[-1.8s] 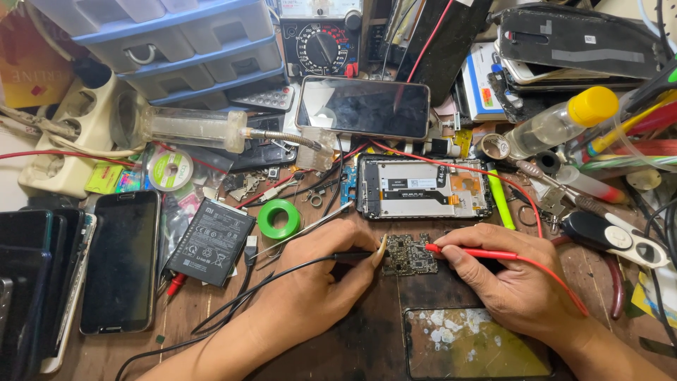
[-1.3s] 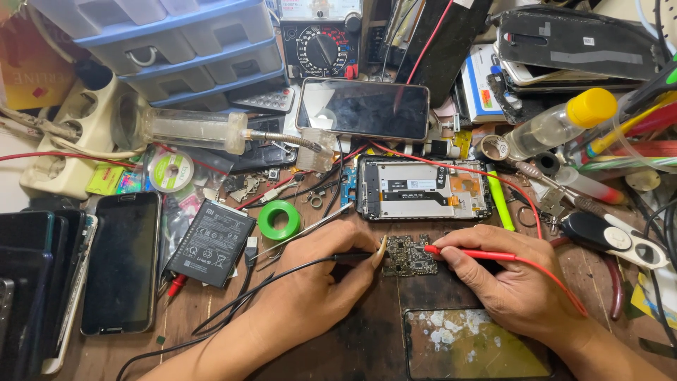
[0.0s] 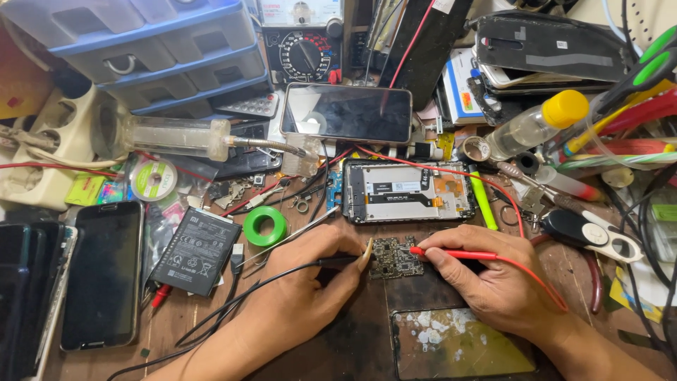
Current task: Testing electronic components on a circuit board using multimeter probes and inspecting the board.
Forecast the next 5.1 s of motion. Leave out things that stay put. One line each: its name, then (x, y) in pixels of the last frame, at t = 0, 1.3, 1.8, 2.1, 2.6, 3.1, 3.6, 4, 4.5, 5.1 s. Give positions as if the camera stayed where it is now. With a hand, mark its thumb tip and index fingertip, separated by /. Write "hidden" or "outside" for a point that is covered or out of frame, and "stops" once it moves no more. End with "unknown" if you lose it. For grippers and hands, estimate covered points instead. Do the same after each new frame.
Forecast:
right hand: (431, 254)/(422, 249) (435, 252)/(425, 251) (434, 254)/(424, 252) (434, 254)/(425, 253) (435, 254)/(426, 250) (434, 253)/(427, 250) (434, 252)/(427, 249) (434, 252)/(425, 249) (433, 253)/(426, 250) (446, 247)/(440, 253)

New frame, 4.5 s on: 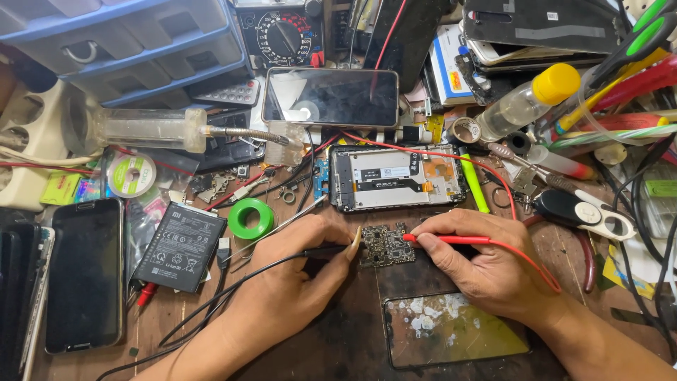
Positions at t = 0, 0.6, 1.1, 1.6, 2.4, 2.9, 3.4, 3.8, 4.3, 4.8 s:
right hand: (423, 239)/(417, 236) (437, 232)/(431, 238) (436, 232)/(432, 241) (436, 233)/(432, 243) (434, 237)/(434, 250) stops

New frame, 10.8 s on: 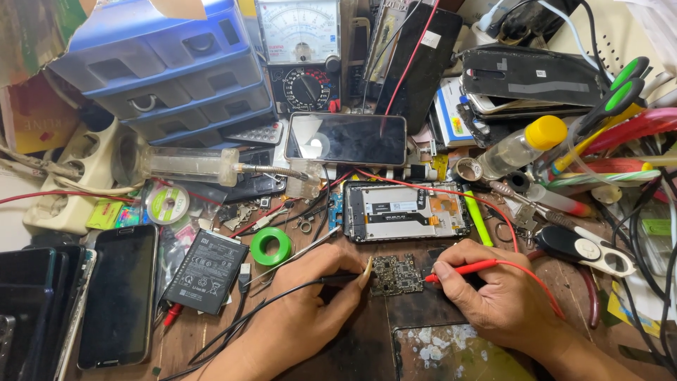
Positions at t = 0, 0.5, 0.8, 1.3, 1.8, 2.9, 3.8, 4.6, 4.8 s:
red multimeter probe: (461, 270) (461, 270) (461, 270) (462, 271) (456, 280) (446, 290) (442, 294) stops
black multimeter probe: (342, 278) (342, 279) (341, 278) (341, 278) (341, 278) (356, 299) (352, 297) (344, 276) (344, 275)
left hand: (363, 275)/(358, 281) (363, 276)/(358, 281) (363, 274)/(360, 281) (362, 275)/(357, 281) (363, 274)/(358, 280) (374, 299)/(375, 295) (371, 296)/(372, 292) (366, 273)/(361, 279) (366, 274)/(361, 279)
right hand: (442, 267)/(441, 280) (442, 266)/(440, 279) (441, 267)/(440, 278) (442, 267)/(441, 278) (435, 279)/(429, 282) (424, 292)/(413, 285) (419, 298)/(407, 290) stops

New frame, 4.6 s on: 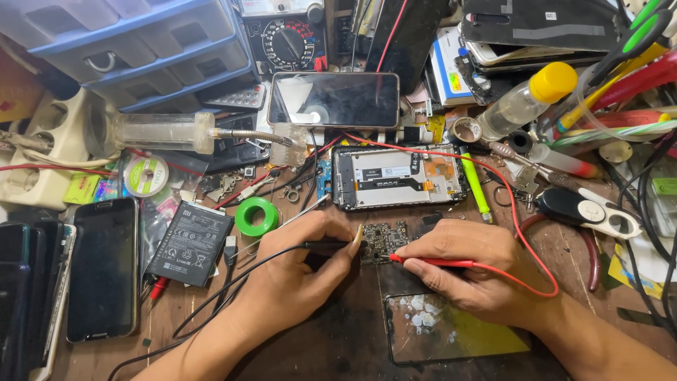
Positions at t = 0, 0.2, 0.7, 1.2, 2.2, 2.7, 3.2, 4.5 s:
red multimeter probe: (433, 261) (433, 261) (432, 261) (447, 252) (460, 246) (481, 239) (478, 239) (467, 247)
small phone circuit board: (384, 242) (384, 242) (384, 242) (382, 242) (401, 239) (401, 238) (396, 236) (393, 238)
right hand: (412, 267)/(397, 259) (411, 267)/(401, 261) (413, 266)/(398, 258) (424, 257)/(401, 236) (418, 265)/(425, 233) (428, 266)/(444, 231) (423, 263)/(439, 229) (420, 261)/(432, 232)

